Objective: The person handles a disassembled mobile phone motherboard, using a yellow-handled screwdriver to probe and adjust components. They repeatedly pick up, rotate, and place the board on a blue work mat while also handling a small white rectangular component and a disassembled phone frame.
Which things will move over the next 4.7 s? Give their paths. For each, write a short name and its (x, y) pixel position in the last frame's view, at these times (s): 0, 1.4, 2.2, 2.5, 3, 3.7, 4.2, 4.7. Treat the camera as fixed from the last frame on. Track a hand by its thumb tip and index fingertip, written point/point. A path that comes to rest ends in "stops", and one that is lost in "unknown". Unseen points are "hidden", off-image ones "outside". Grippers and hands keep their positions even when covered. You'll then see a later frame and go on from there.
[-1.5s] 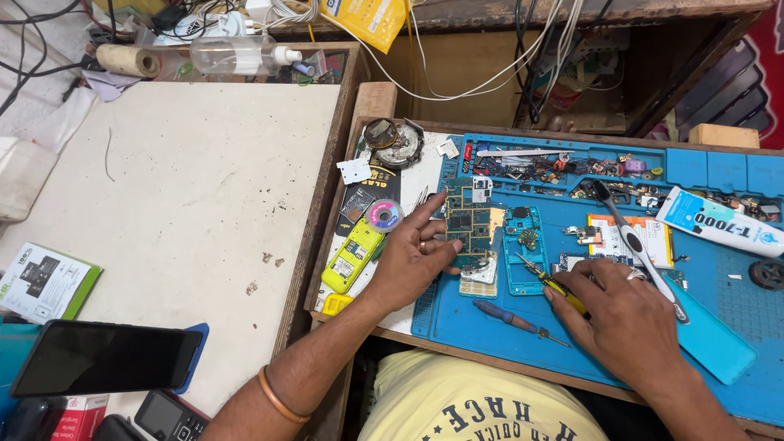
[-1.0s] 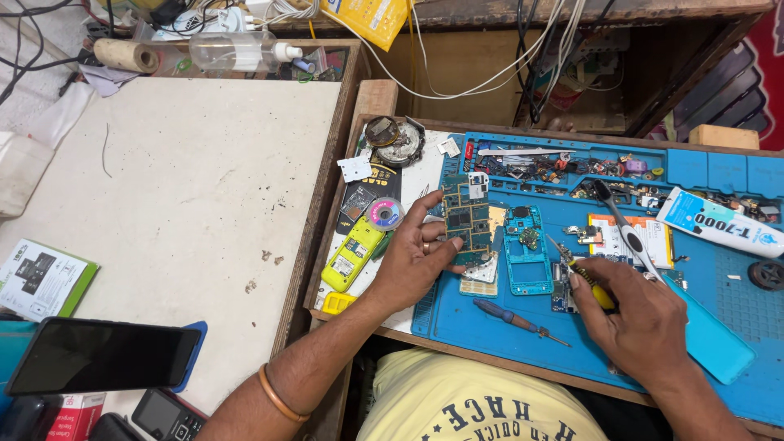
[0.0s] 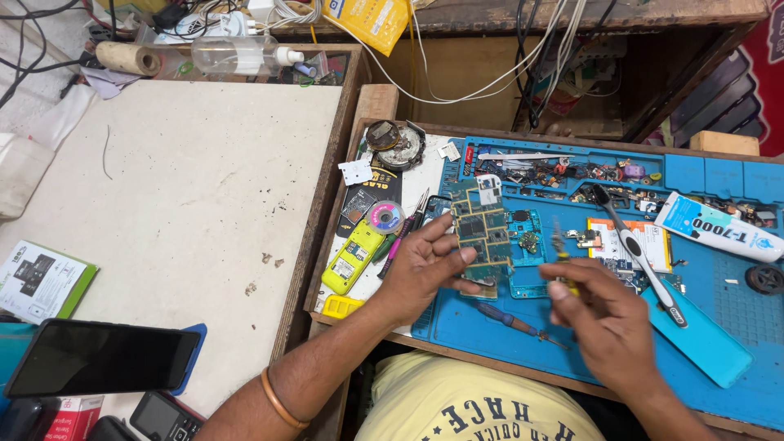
green phone motherboard: (481, 229) (507, 249) (494, 243) stops
yellow-handled screwdriver: (565, 265) (558, 315) (549, 312) stops
left hand: (469, 254)/(467, 211) (494, 276)/(491, 231) (484, 268)/(479, 223) stops
right hand: (560, 294)/(546, 275) (549, 286)/(539, 291) (540, 299)/(521, 284) stops

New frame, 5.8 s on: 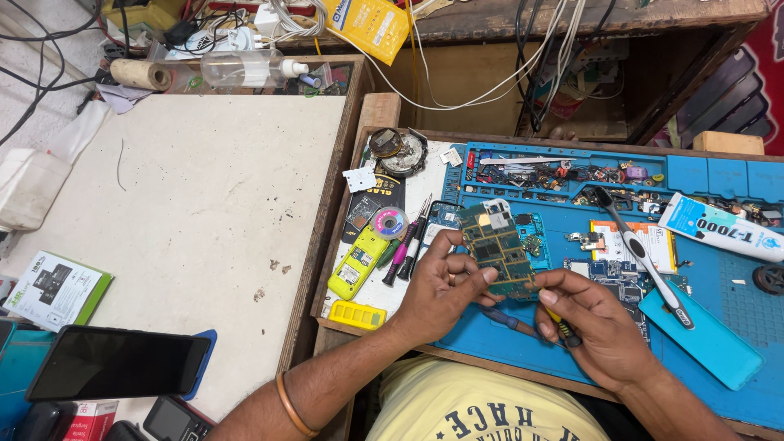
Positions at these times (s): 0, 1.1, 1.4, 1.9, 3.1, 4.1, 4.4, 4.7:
green phone motherboard: (499, 250) (504, 262) (500, 269) (498, 269) (498, 263) (488, 275) stops
yellow-handled screwdriver: (554, 315) (555, 281) (561, 276) (566, 273) (556, 287) (543, 293) stops
left hand: (488, 274)/(479, 246) (496, 286)/(481, 262) (499, 293)/(490, 263) (499, 291)/(492, 265) (484, 274)/(485, 239) (458, 243)/(469, 218) stops
right hand: (548, 296)/(532, 289) (548, 298)/(552, 248) (555, 294)/(557, 247) (558, 295)/(558, 248) (536, 306)/(544, 254) (528, 312)/(527, 264) stops

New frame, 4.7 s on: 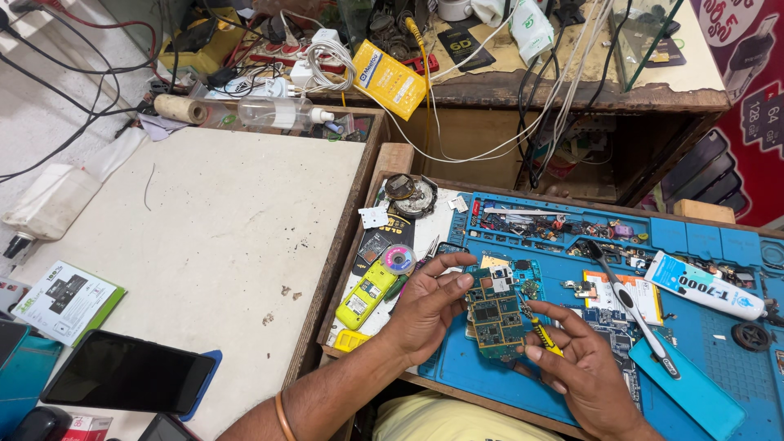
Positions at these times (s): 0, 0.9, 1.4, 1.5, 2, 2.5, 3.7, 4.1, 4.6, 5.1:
green phone motherboard: (494, 312) (496, 313) (494, 318) (493, 319) (493, 318) (492, 321) (500, 310) (504, 302) (485, 307) (451, 300)
left hand: (468, 281)/(474, 259) (470, 281)/(477, 263) (470, 276)/(476, 266) (470, 276)/(475, 267) (467, 276)/(466, 269) (465, 275)/(465, 263) (468, 275)/(483, 266) (509, 329)/(484, 260) (480, 304)/(498, 282) (433, 269)/(484, 279)
right hand: (530, 350)/(528, 308) (527, 351)/(525, 309) (523, 358)/(518, 313) (523, 359)/(519, 315) (523, 360)/(520, 318) (521, 362)/(516, 318) (531, 353)/(530, 309) (524, 361)/(539, 312) (552, 346)/(554, 310) (544, 348)/(532, 330)

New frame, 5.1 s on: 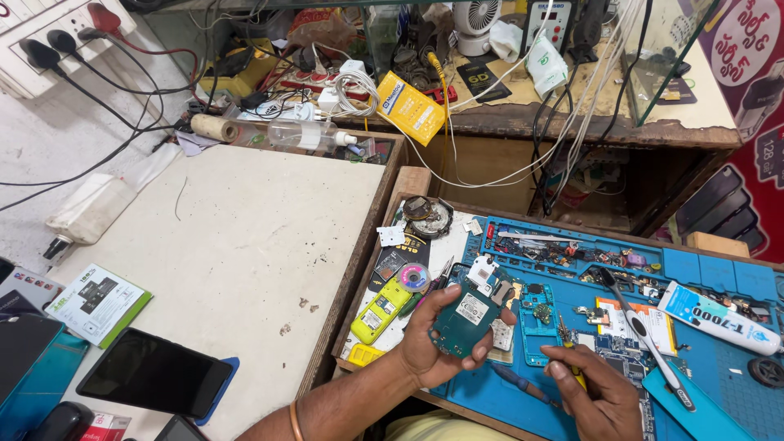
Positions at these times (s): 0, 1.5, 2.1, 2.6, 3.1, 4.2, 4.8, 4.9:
green phone motherboard: (469, 314) (528, 354) (530, 356) (531, 355) (531, 357) (525, 342) stops
yellow-handled screwdriver: (571, 356) (582, 342) (582, 342) (584, 343) (587, 346) (579, 351) (590, 353) (582, 355)
left hand: (453, 283)/(502, 296) (529, 367)/(531, 317) (529, 369)/(537, 318) (532, 368)/(538, 319) (531, 369)/(540, 318) (522, 351)/(514, 294) (514, 341)/(519, 310) (513, 338)/(517, 307)
right hand: (560, 368)/(547, 350) (576, 355)/(572, 315) (580, 355)/(572, 315) (583, 353)/(571, 317) (582, 353)/(571, 316) (558, 366)/(561, 319) (560, 362)/(569, 317) (555, 367)/(563, 325)

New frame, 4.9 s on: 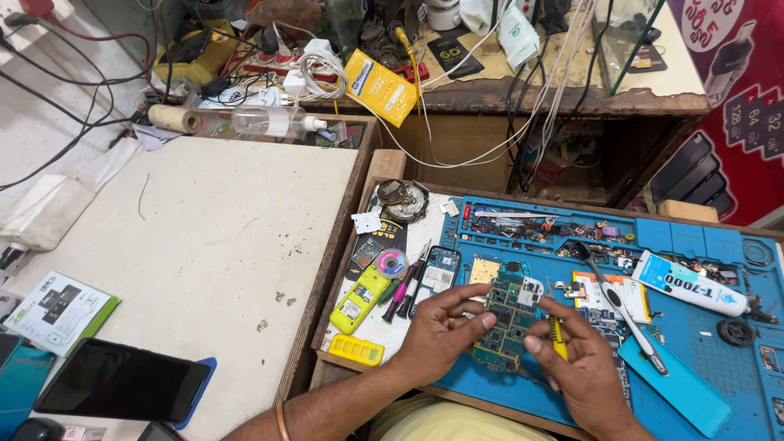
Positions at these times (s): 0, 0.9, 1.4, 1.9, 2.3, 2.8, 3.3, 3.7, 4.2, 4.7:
left hand: (489, 322)/(492, 290) (476, 306)/(484, 303) (477, 307)/(485, 305) (475, 301)/(483, 306) (473, 301)/(480, 307) (474, 301)/(480, 307) (473, 300)/(479, 306) (474, 298)/(481, 305) (476, 307)/(486, 306) (475, 308)/(481, 310)
right hand: (531, 347)/(538, 304) (526, 354)/(529, 317) stops

